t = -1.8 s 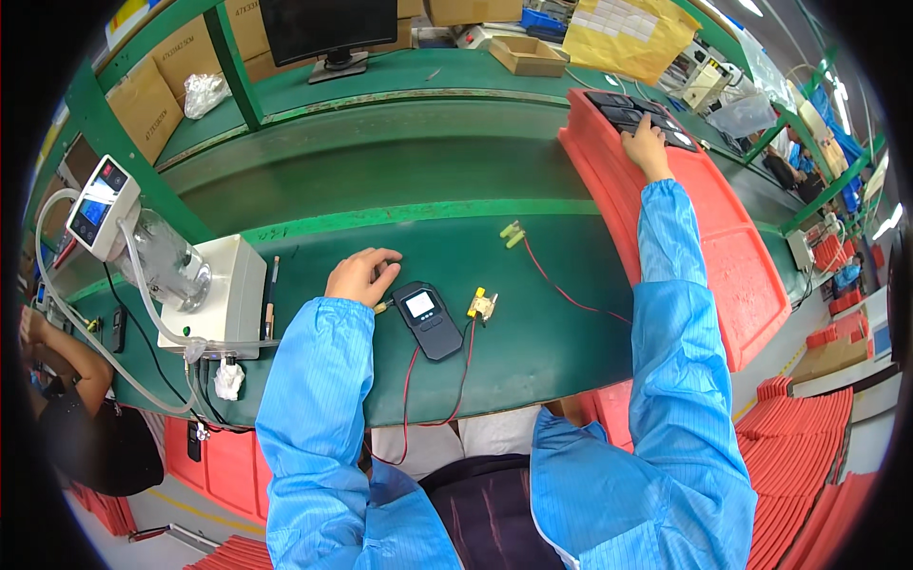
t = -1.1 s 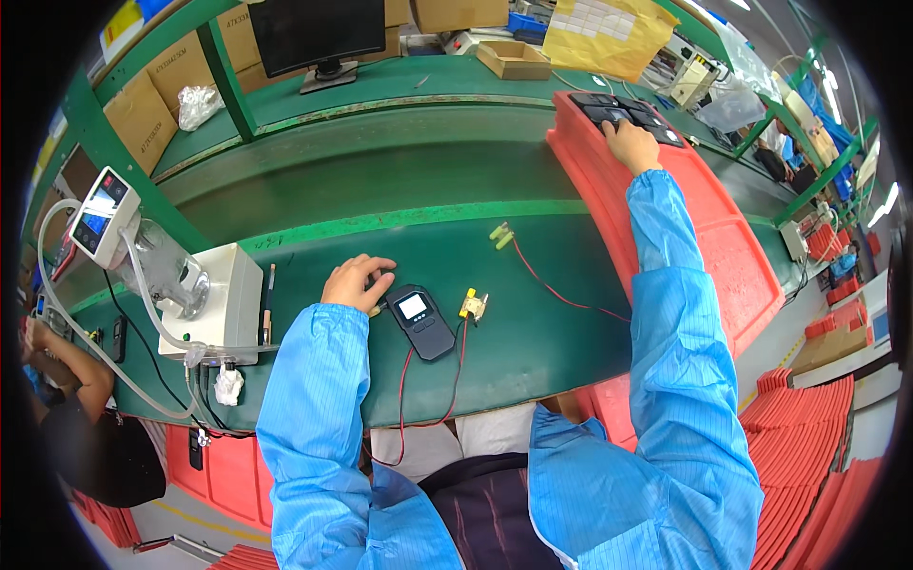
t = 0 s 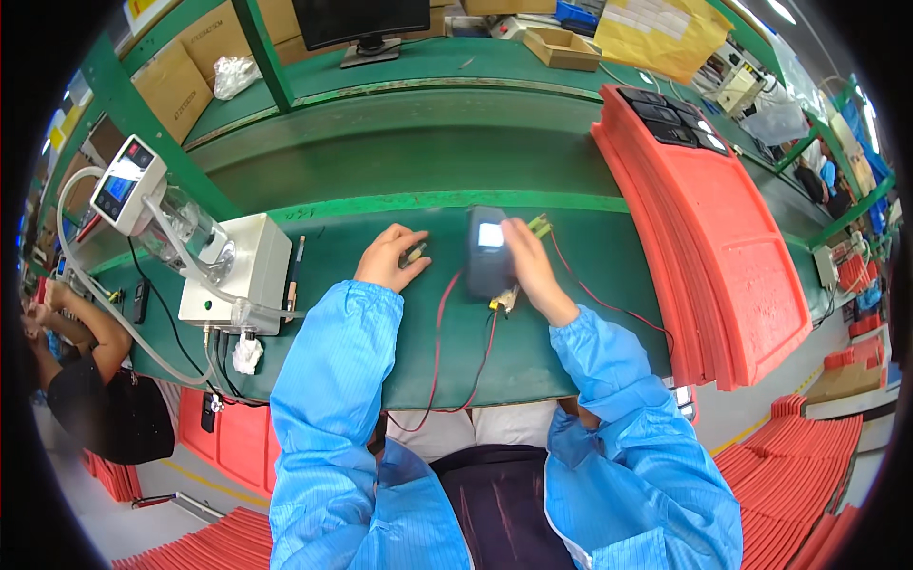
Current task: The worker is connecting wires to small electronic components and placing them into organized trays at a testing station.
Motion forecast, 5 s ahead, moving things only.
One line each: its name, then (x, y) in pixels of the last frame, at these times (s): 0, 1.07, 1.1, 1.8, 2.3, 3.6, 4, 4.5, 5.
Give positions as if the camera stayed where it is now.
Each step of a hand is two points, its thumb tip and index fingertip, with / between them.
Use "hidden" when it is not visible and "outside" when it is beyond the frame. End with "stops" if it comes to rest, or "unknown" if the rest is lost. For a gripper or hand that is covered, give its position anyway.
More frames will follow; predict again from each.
black handheld tester with screen: (489, 252) (516, 246) (515, 246) (519, 238) (522, 227) (666, 121) (476, 211) (271, 495) (286, 464)
clear hose with brass nozzle: (302, 313) (324, 281) (325, 283) (325, 278) (324, 276) (352, 303) stops
left hand: (422, 256)/(428, 235) (433, 228)/(420, 242) (435, 227)/(421, 241) (436, 222)/(425, 231) (430, 231)/(421, 237) (429, 260)/(417, 222) (458, 222)/(446, 175) (261, 498)/(255, 478) (271, 465)/(267, 453)
right hand: (494, 228)/(484, 234) (550, 213)/(518, 223) (550, 213)/(518, 224) (552, 206)/(522, 218) (546, 196)/(543, 215) (669, 85)/(688, 73) (498, 180)/(490, 159) (717, 139)/(722, 136) (646, 145)/(669, 136)

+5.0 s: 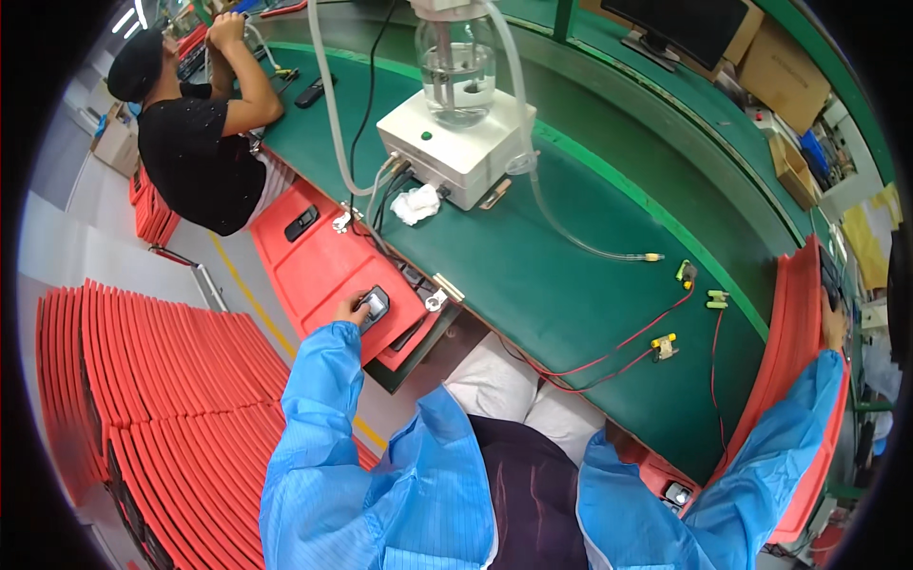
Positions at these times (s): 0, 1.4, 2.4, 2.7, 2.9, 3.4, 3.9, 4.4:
green dummy battery plug with red lead: (718, 299) (718, 299) (727, 282) (728, 291) (729, 285) (731, 285) (725, 279) (724, 277)
left hand: (360, 300)/(363, 288) (440, 307)/(428, 281) unknown
right hand: (824, 291)/(838, 297) (832, 292)/(845, 303) (759, 292)/(761, 286) (760, 301)/(757, 298) (761, 295)/(761, 291) (761, 292)/(758, 295) (753, 276)/(754, 283) (750, 272)/(749, 279)

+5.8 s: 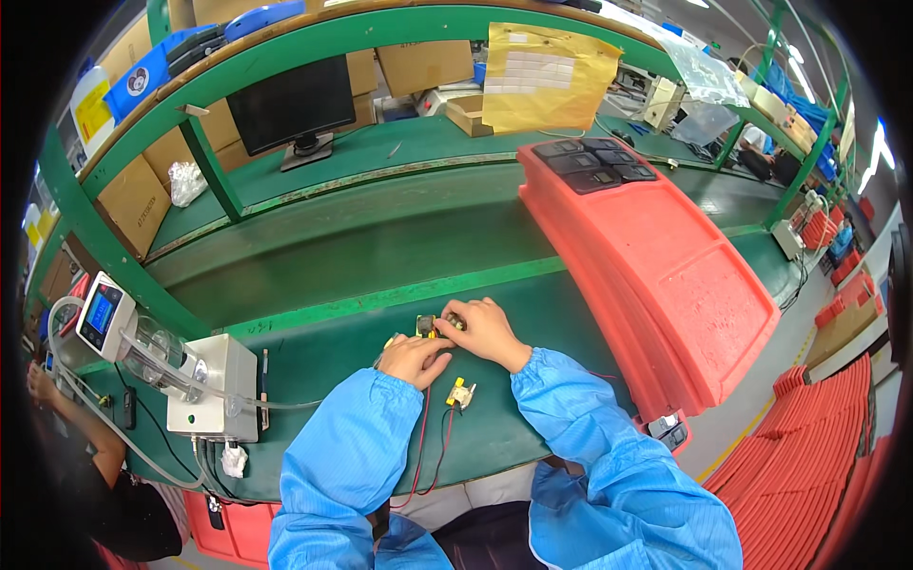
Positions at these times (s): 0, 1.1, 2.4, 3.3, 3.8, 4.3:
green dummy battery plug with red lead: (455, 322) (454, 333) (444, 343) stops
left hand: (448, 361)/(449, 348) (439, 376)/(439, 366) unknown
right hand: (439, 325)/(450, 322) (429, 341)/(441, 339) unknown

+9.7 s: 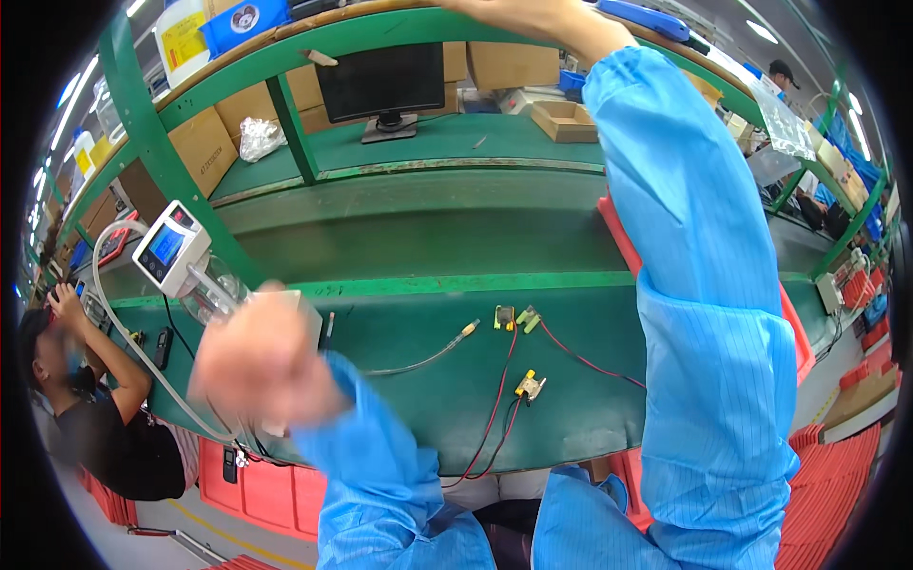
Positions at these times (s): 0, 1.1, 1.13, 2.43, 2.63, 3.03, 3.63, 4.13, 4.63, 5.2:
green dummy battery plug with red lead: (529, 319) (530, 324) (528, 325) (524, 331) (525, 332) (524, 333) (525, 331) (540, 320) (567, 315) (574, 310)
left hand: (222, 396)/(288, 373) outside outside outside outside/(364, 569) outside/(358, 568) outside/(368, 546) (586, 523)/(588, 519) (608, 491)/(621, 476) (619, 521)/(633, 515)
right hand: (447, 1)/outside (511, 325)/(515, 314) (509, 326)/(514, 315) (506, 336)/(510, 326) (508, 337)/(510, 327) (507, 337)/(510, 328) (509, 333)/(512, 323) (528, 322)/(531, 313) (555, 317)/(558, 312) unknown

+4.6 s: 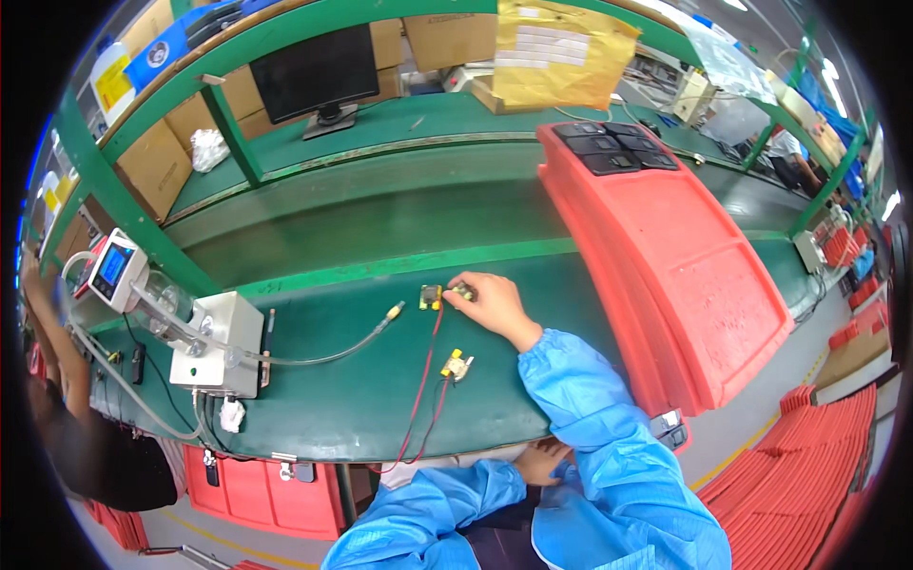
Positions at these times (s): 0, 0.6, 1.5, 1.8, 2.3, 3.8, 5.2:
left hand: (556, 475)/(569, 459) (576, 505)/(592, 498) (565, 472)/(575, 458) (533, 513)/(546, 502) (423, 320)/(429, 306) (289, 278)/(320, 268) (262, 218)/(268, 224)

